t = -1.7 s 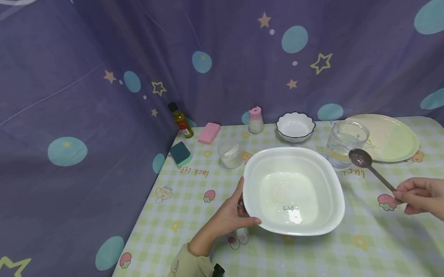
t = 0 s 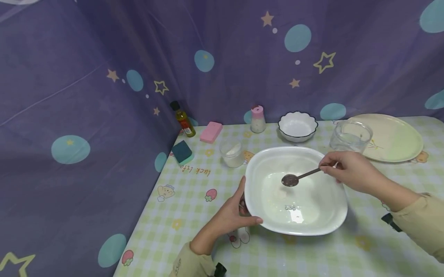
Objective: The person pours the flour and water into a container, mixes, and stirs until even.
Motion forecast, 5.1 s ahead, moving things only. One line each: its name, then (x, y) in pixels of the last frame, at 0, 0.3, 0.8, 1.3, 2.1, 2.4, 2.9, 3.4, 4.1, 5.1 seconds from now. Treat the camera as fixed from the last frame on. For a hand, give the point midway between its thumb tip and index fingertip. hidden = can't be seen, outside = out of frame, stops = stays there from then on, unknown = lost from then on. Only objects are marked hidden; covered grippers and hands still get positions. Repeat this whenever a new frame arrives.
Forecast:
dark brown spoon: (305, 175) (298, 178) (297, 176) (309, 181) (302, 196) (295, 188) (296, 179) (314, 179) (303, 194) (288, 181)
right hand: (316, 169) (306, 172) (302, 175) (315, 180) (307, 190) (300, 182) (303, 175) (318, 176) (309, 189) (294, 180)

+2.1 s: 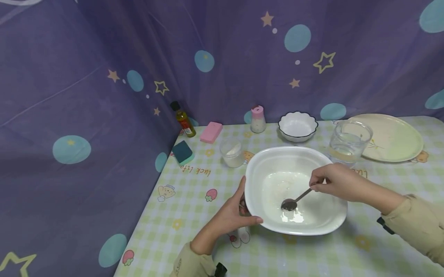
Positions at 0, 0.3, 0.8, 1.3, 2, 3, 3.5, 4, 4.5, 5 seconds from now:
dark brown spoon: (302, 196) (295, 188) (296, 179) (314, 179) (303, 194) (288, 180) (302, 175) (319, 184) (308, 197) (293, 190)
right hand: (307, 189) (300, 182) (303, 175) (318, 176) (309, 188) (294, 179) (308, 176) (324, 181) (316, 192) (301, 188)

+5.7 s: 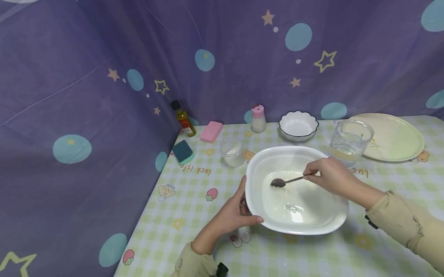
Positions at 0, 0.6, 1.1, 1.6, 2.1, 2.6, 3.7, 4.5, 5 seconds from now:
dark brown spoon: (291, 180) (304, 171) (322, 179) (321, 196) (298, 197) (292, 181) (319, 186) (301, 193) (300, 185)
right hand: (299, 179) (311, 173) (328, 178) (328, 189) (306, 192) (301, 182) (328, 184) (310, 191) (309, 186)

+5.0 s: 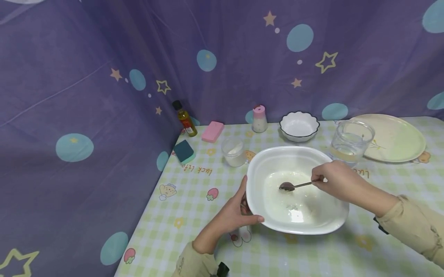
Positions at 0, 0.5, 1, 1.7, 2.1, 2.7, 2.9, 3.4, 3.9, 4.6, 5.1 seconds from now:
dark brown spoon: (300, 185) (311, 181) (327, 194) (306, 201) (296, 199) (287, 186) (291, 181) (309, 181) (311, 196) (294, 188) (302, 180)
right hand: (310, 186) (323, 183) (336, 189) (315, 196) (304, 195) (297, 186) (300, 182) (321, 183) (322, 194) (305, 188) (314, 181)

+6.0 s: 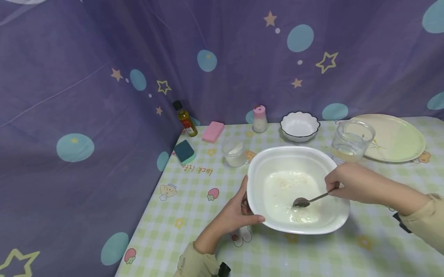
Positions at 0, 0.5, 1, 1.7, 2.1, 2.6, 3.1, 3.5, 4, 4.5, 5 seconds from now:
dark brown spoon: (316, 199) (294, 197) (296, 181) (309, 193) (298, 196) (292, 185) (303, 177) (312, 176) (325, 183) (321, 200) (299, 200)
right hand: (326, 195) (305, 195) (307, 183) (321, 192) (310, 195) (303, 185) (315, 177) (324, 175) (336, 180) (329, 194) (308, 195)

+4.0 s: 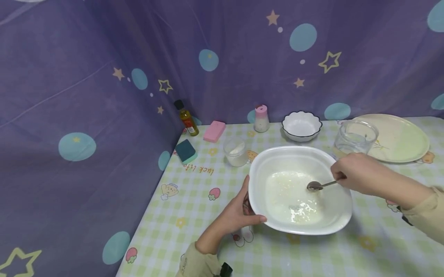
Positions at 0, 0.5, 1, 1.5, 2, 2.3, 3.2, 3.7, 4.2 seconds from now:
dark brown spoon: (327, 184) (324, 201) (301, 201) (297, 187) (311, 179) (321, 181) (317, 206) (299, 202) (290, 194)
right hand: (339, 181) (331, 195) (311, 196) (307, 185) (324, 178) (333, 179) (327, 200) (309, 198) (300, 191)

